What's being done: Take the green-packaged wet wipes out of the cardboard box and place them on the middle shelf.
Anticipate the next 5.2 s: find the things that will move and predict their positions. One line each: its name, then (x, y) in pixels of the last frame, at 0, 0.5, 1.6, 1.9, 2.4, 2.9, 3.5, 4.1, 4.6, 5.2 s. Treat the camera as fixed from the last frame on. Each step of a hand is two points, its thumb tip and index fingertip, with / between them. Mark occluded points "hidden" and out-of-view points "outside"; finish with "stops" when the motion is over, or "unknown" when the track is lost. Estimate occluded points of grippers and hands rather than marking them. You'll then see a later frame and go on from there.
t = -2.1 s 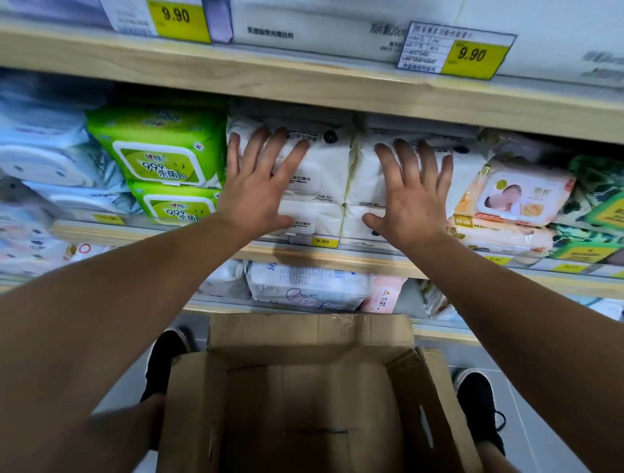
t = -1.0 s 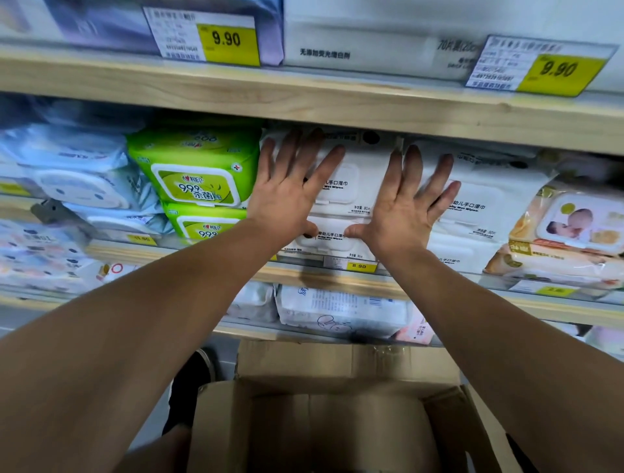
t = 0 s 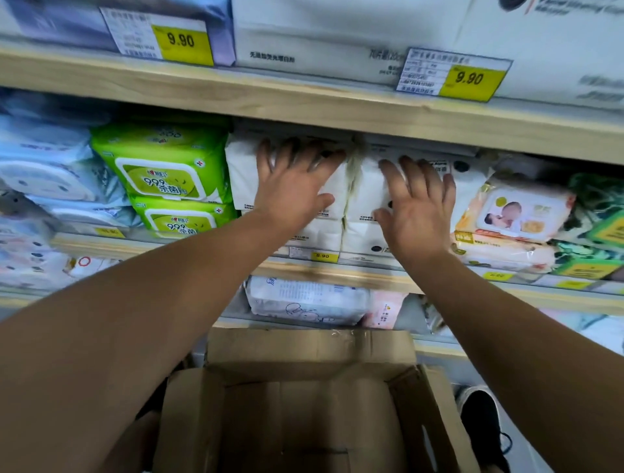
small blue panda wipes pack: hidden hidden hidden hidden hidden (486, 334) (463, 327) (469, 324) hidden hidden
small cream wipes pack: hidden hidden hidden hidden hidden (522, 334) (507, 330) (493, 327) (508, 325) (503, 327)
left hand: (332, 191)/(341, 146) (332, 195)/(340, 150) (313, 190)/(320, 146) (318, 192)/(320, 147) (452, 308)/(453, 260) (474, 350)/(468, 313) (453, 320)/(458, 304) (463, 320)/(457, 306) (502, 332)/(501, 314) (498, 327)/(500, 306)
right hand: (381, 210)/(389, 162) (374, 214)/(384, 157) (387, 219)/(390, 165) (382, 225)/(394, 163) (491, 340)/(511, 289) (508, 370)/(515, 335) (474, 326)/(477, 316) (486, 328)/(494, 312) (518, 336)/(522, 318) (512, 349)/(519, 317)

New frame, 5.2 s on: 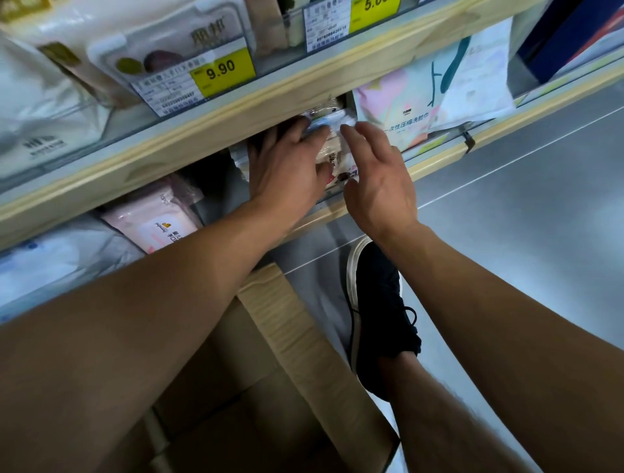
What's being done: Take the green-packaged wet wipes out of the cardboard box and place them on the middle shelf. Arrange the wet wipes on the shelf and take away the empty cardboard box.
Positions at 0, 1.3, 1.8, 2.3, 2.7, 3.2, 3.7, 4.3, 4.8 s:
open brown cardboard box: (239, 395) (239, 395) (239, 395) (217, 392) (202, 406) outside outside hidden hidden
left hand: (327, 160)/(323, 124) outside/(112, 400) outside outside outside outside unknown
right hand: (357, 182)/(349, 127) (238, 427)/(227, 342) outside/(212, 428) (252, 421)/(270, 331) (230, 454)/(224, 357) outside outside unknown

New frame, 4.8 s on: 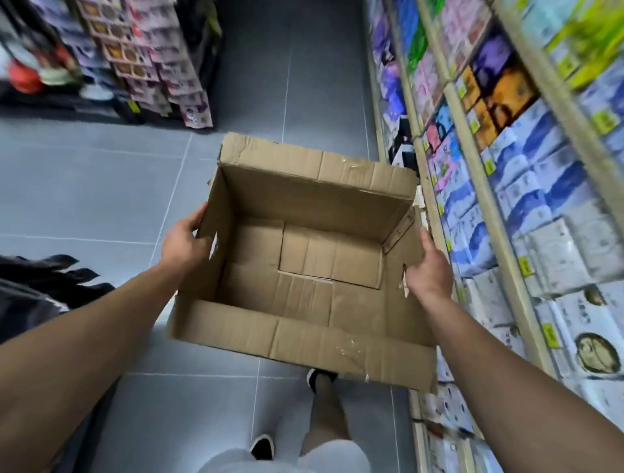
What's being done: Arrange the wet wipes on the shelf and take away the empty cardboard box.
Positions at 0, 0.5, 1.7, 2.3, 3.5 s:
open brown cardboard box: (307, 265) (323, 120) outside outside outside
left hand: (209, 235)/(208, 200) (237, 93)/(232, 63) outside outside outside
right hand: (416, 268)/(425, 226) (404, 100)/(405, 65) outside outside outside

